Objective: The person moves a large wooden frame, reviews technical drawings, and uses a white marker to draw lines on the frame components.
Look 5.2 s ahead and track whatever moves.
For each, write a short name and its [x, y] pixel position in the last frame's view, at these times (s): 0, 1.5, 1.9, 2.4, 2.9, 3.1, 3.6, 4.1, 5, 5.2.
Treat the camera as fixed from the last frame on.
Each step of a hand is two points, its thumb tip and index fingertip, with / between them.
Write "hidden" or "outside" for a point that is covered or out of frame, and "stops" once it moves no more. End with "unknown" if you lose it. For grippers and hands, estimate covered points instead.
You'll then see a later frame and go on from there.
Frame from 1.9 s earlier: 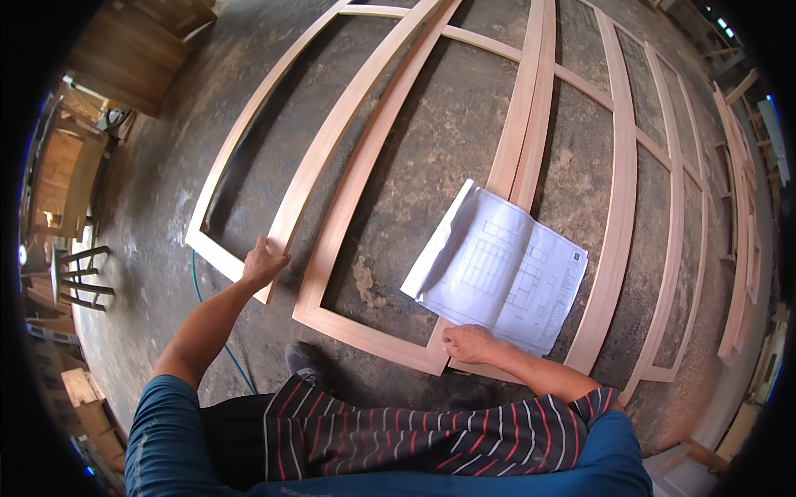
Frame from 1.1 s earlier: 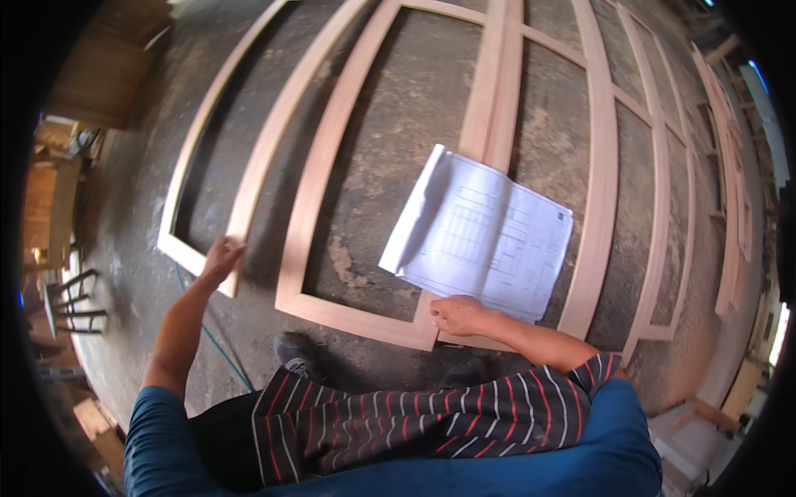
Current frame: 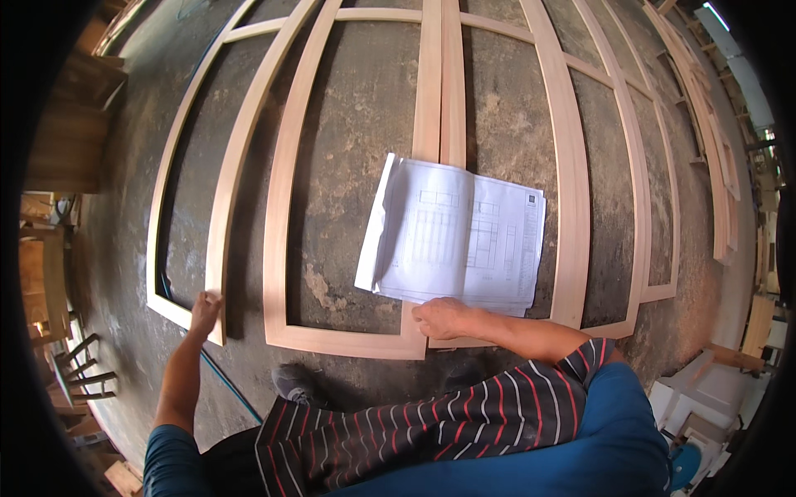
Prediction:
long wooden frame with crossbar: [379, 15] [379, 15] [379, 15] [379, 15] [382, 12] [377, 11] outside outside outside outside
stapled technical drawings: [454, 236] [454, 236] [454, 236] [454, 236] [467, 199] [470, 194] [498, 196] [481, 194] stops
left hand: [221, 299]/[211, 299] [264, 301]/[247, 306] [248, 299]/[228, 296] [275, 313]/[247, 298] [290, 313]/[263, 300] [286, 315]/[262, 302] [263, 327]/[245, 315] [213, 354]/[207, 343] [456, 434]/[425, 409] [405, 431]/[383, 374]
right hand: [425, 326]/[425, 321] [420, 308]/[422, 307] [422, 307]/[422, 306] [447, 312]/[443, 271] [464, 269]/[473, 240] [457, 270]/[466, 238] [451, 269]/[468, 239] [394, 272]/[407, 237] [510, 189]/[457, 201] [443, 166]/[398, 190]

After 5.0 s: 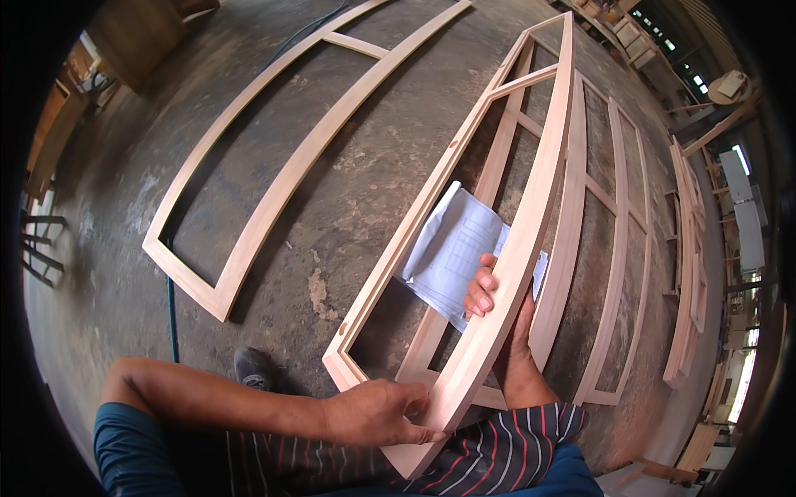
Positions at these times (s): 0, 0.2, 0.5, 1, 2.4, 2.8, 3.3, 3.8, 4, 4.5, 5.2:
long wooden frame with crossbar: [522, 82] [509, 75] [503, 62] [459, 67] [452, 80] [450, 85] [449, 85] [446, 84] [443, 84] [415, 241] [439, 81]
left hand: [438, 440]/[409, 417] [404, 423]/[391, 373] [258, 300]/[257, 283] [241, 225]/[242, 242] [264, 258]/[246, 257] [271, 284]/[257, 253] [271, 280]/[256, 236] [263, 271]/[251, 229] [262, 271]/[249, 229] [265, 286]/[252, 240] [250, 288]/[250, 249]
right hand: [525, 265]/[489, 260] [490, 232]/[451, 237] [401, 240]/[407, 236] [375, 334]/[368, 303] [340, 379]/[348, 367] [345, 386]/[352, 378] [340, 382]/[350, 376] [381, 318]/[397, 307] [380, 308]/[405, 293] [386, 319]/[409, 309] [388, 316]/[399, 319]

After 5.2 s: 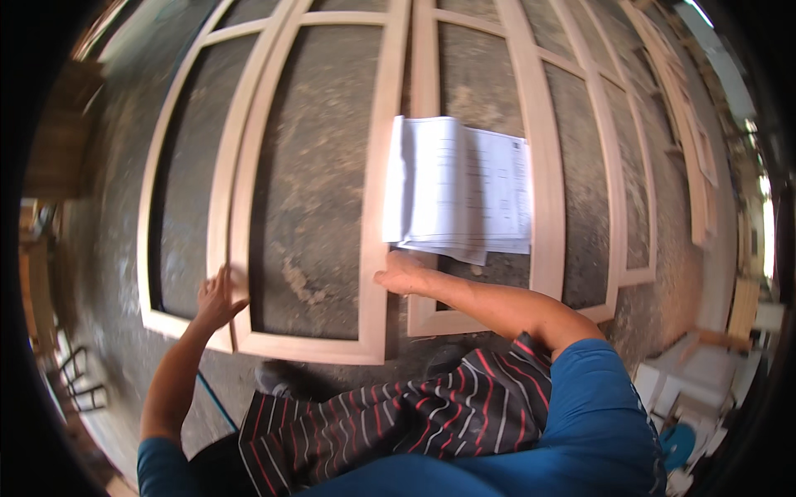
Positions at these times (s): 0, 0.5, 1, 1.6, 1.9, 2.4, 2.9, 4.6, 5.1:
white marker: hidden hidden hidden hidden hidden hidden hidden [664, 17] outside
left hand: [243, 303]/[228, 268] [178, 433]/[172, 417] [167, 463]/[171, 453] outside unknown
right hand: [377, 276]/[392, 273] [519, 394]/[509, 372] [554, 465]/[554, 449] outside unknown

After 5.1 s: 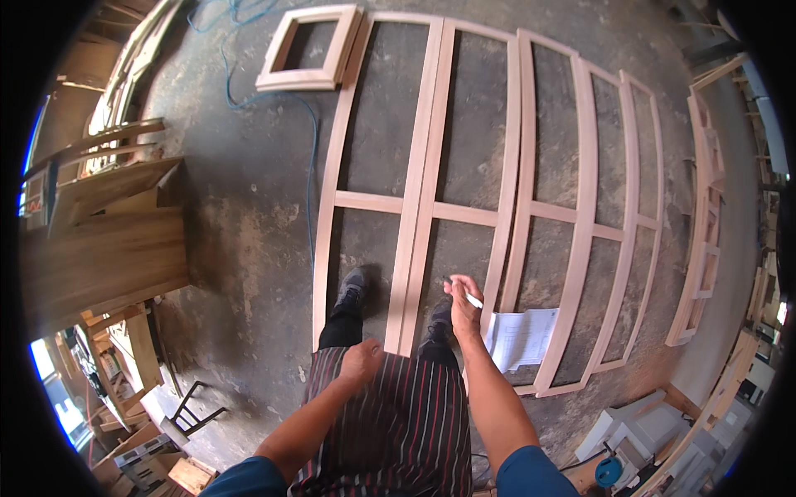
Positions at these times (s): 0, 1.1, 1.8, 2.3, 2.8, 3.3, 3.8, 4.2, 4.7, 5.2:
white marker: [468, 294] [428, 222] [428, 222] [428, 221] [429, 226] [422, 221] [427, 228] [438, 239] [469, 398] [437, 429]
left hand: [380, 349]/[378, 349] [410, 246]/[412, 245] [412, 246]/[412, 244] [412, 246]/[411, 245] [411, 245]/[411, 245] [413, 247]/[411, 245] [410, 247]/[410, 245] [411, 244]/[411, 241] [334, 325]/[326, 321] [336, 335]/[329, 328]
right hand: [455, 282]/[451, 280] [421, 214]/[420, 211] [423, 214]/[423, 211] [423, 212]/[423, 210] [423, 216]/[424, 216] [417, 215]/[418, 211] [421, 221]/[422, 219] [431, 226]/[429, 224] [462, 391]/[460, 394] [436, 421]/[434, 422]

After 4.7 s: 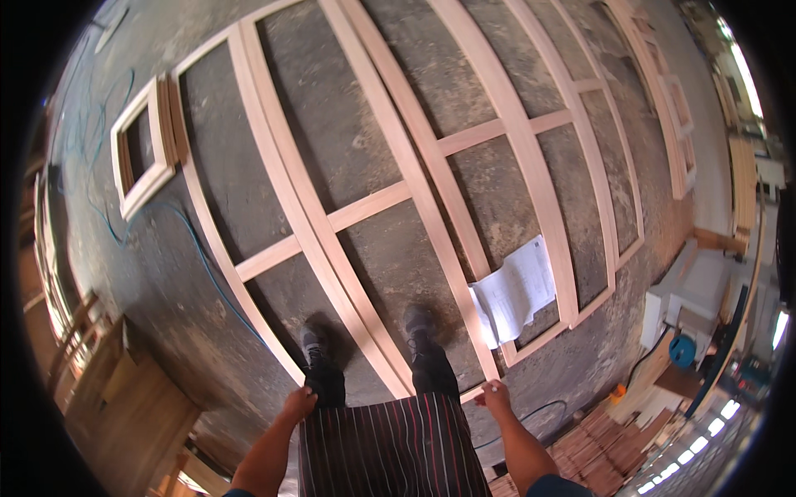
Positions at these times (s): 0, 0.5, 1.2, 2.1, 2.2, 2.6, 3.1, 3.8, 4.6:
white marker: [494, 386] [477, 435] [560, 443] [646, 348] [659, 346] [655, 359] [652, 372] [648, 373] [561, 291]
left hand: [316, 395]/[309, 394] [306, 424]/[299, 417] [418, 404]/[403, 386] [414, 478]/[408, 475] [434, 472]/[427, 470] [519, 392]/[506, 384] [569, 450]/[546, 454] [557, 433]/[547, 432] [479, 339]/[477, 332]
right hand: [483, 384]/[482, 387] [470, 431]/[470, 430] [552, 437]/[549, 436] [640, 345]/[637, 345] [653, 342]/[651, 342] [601, 458]/[602, 457] [646, 370]/[644, 371] [641, 375]/[641, 375] [554, 290]/[560, 282]

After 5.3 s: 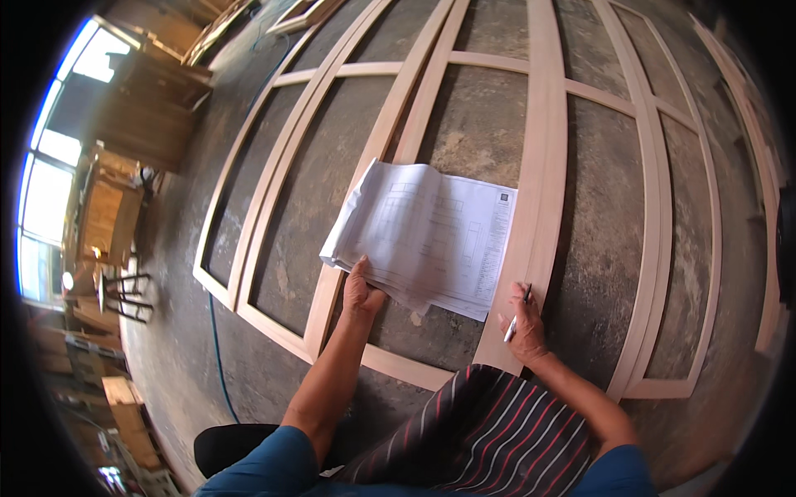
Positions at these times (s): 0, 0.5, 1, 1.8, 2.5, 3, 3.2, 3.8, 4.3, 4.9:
long wooden frame with crossbar: [489, 61] [489, 61] [489, 61] [494, 65] [499, 50] [399, 54] [450, 2] [447, 8] [463, 15] [482, 22]
stapled technical drawings: [423, 239] [435, 194] [644, 284] [642, 349] [648, 356] stops
white marker: [516, 317] [523, 358] [632, 393] [628, 405] [569, 396] [516, 383] [516, 382] [519, 386] [547, 361] [531, 153]
left hand: [366, 256]/[372, 250] [379, 239]/[392, 219] [568, 326]/[582, 318] [471, 371]/[458, 356] [476, 348]/[477, 367] [296, 323]/[340, 347] [205, 300]/[264, 306] [208, 290]/[274, 301] [298, 333]/[358, 343] [459, 357]/[465, 367]
right hand: [504, 319]/[513, 306] [503, 350]/[490, 349] [626, 368]/[639, 348] [634, 387]/[636, 385] [497, 375]/[512, 367] [510, 373]/[522, 362] [509, 375]/[522, 363] [513, 379]/[525, 369] [532, 353]/[542, 342] [501, 143]/[505, 152]

